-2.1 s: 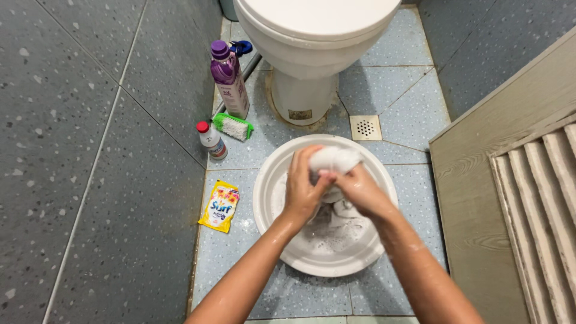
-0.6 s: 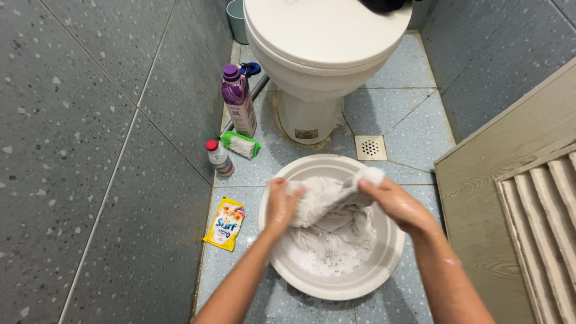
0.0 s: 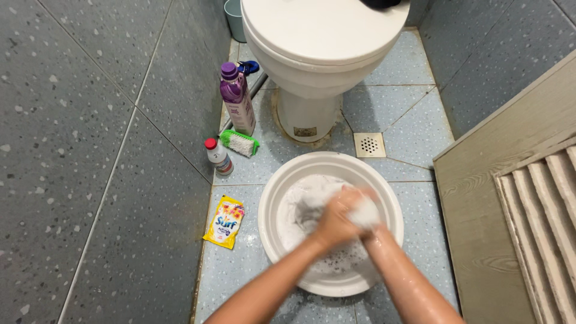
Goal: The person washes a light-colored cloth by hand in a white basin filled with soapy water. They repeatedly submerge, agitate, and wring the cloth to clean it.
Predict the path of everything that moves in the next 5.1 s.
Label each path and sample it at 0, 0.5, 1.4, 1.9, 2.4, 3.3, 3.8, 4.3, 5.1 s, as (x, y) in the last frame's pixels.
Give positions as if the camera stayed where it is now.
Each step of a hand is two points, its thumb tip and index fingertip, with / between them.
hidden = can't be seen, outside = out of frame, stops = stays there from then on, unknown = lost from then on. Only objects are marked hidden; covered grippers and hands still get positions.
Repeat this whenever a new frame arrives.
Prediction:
wet off-white cloth: (331, 209) (334, 214) (317, 205) (322, 201) (327, 203) (326, 204) (319, 200) (318, 211) (330, 219)
left hand: (375, 227)/(370, 197) (332, 212)/(330, 192) (278, 169)/(292, 170) (285, 151)/(291, 160) (299, 171)/(293, 164) (311, 225)/(304, 205) (361, 194)/(367, 194) (302, 179)/(300, 174) (345, 194)/(335, 191)
right hand: (352, 192)/(341, 187) (346, 202)/(334, 204) (317, 239)/(320, 220) (386, 202)/(373, 201) (366, 207)/(366, 205) (351, 213)/(341, 221) (362, 193)/(357, 195) (337, 195)/(316, 204) (331, 219)/(318, 219)

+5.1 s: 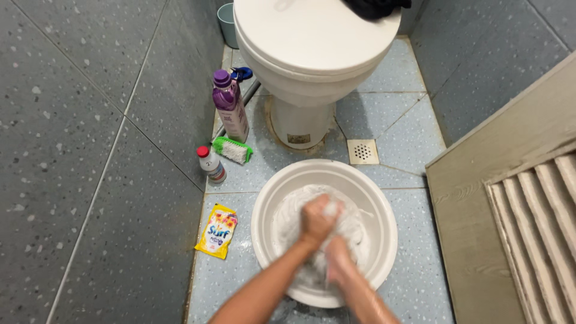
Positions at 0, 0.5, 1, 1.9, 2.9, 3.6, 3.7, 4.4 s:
wet off-white cloth: (328, 227) (321, 208) (321, 207) (318, 217) (320, 218) (321, 232) (321, 220) (317, 214)
left hand: (342, 203)/(332, 200) (303, 182)/(294, 168) (314, 219)/(309, 210) (369, 246)/(360, 239) (318, 219)/(309, 197) (329, 182)/(322, 192) (314, 175)/(306, 186) (328, 244)/(317, 221)
right hand: (328, 226)/(316, 226) (329, 226)/(332, 219) (330, 225)/(330, 230) (346, 204)/(338, 204) (336, 189)/(329, 196) (333, 207)/(321, 214) (348, 199)/(338, 204) (330, 216)/(333, 221)

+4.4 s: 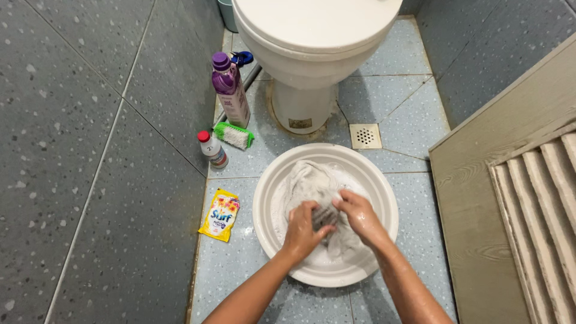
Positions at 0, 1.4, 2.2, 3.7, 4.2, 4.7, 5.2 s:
wet off-white cloth: (320, 202) (331, 219) (342, 201) (329, 194) (349, 193) (322, 202) (333, 204)
left hand: (331, 232)/(320, 209) (325, 170)/(315, 178) (345, 178)/(331, 175) (299, 183)/(302, 178) (337, 211)/(336, 188) (373, 210)/(360, 207) (284, 156)/(286, 164)
right hand: (332, 204)/(335, 209) (336, 193)/(325, 195) (353, 163)/(343, 165) (363, 191)/(386, 179) (387, 145)/(366, 153) (346, 193)/(341, 187) (366, 180)/(353, 185)

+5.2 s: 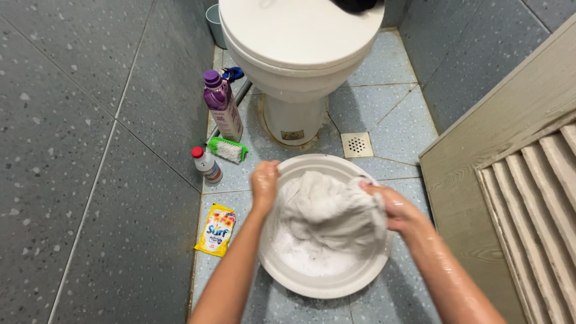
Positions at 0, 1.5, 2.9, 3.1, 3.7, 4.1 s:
wet off-white cloth: (328, 211) (336, 205) (325, 212) (338, 203) (350, 198) (327, 214)
left hand: (279, 164)/(281, 172) (336, 197)/(319, 181) (322, 172)/(311, 168) (304, 161)/(297, 158) (326, 198)/(332, 189) (373, 215)/(358, 210)
right hand: (360, 186)/(348, 191) (344, 180)/(336, 168) (330, 210)/(323, 200) (363, 186)/(353, 172) (378, 170)/(364, 162) (343, 198)/(333, 193)

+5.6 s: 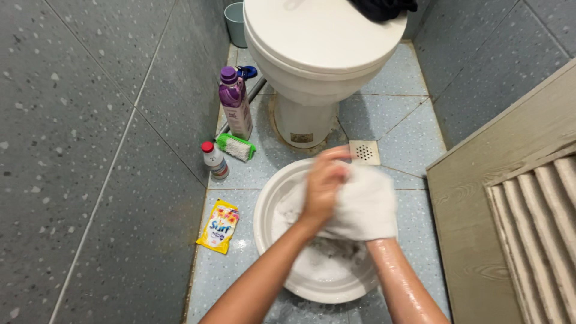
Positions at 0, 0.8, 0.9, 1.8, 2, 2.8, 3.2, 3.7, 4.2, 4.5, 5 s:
wet off-white cloth: (356, 207) (349, 203) (330, 204) (332, 203) (336, 208) (327, 206) (326, 206) (344, 204) (346, 198) (323, 227) (326, 228)
left hand: (340, 171)/(347, 174) (333, 199)/(335, 184) (369, 212)/(368, 207) (327, 178)/(324, 189) (350, 202)/(339, 190) (370, 218)/(357, 225) (293, 172)/(291, 179) (356, 195)/(341, 175) (345, 201)/(336, 181) (328, 198)/(321, 195) (321, 198)/(313, 198)
right hand: (374, 173)/(355, 168) (380, 173)/(367, 170) (362, 181)/(351, 179) (340, 207)/(366, 176) (346, 202)/(337, 198) (342, 210)/(335, 213) (337, 209)/(340, 206) (349, 173)/(342, 174) (394, 174)/(372, 165) (333, 205)/(320, 203) (335, 213)/(324, 212)

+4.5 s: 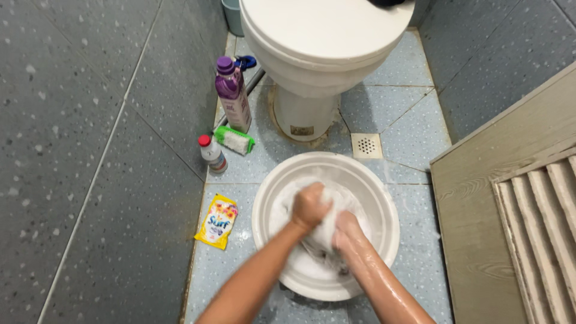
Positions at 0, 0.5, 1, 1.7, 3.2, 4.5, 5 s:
wet off-white cloth: (327, 225) (330, 226) (344, 209) (411, 71) (354, 186) (342, 215) (353, 194)
left hand: (334, 197)/(326, 193) (326, 196)/(318, 196) (318, 165)/(325, 166) outside (339, 201)/(326, 185) (344, 170)/(333, 165) (366, 198)/(357, 175)
right hand: (337, 203)/(324, 200) (339, 211)/(329, 210) (370, 205)/(384, 171) outside (402, 114)/(383, 121) (343, 189)/(336, 183) (377, 138)/(356, 144)

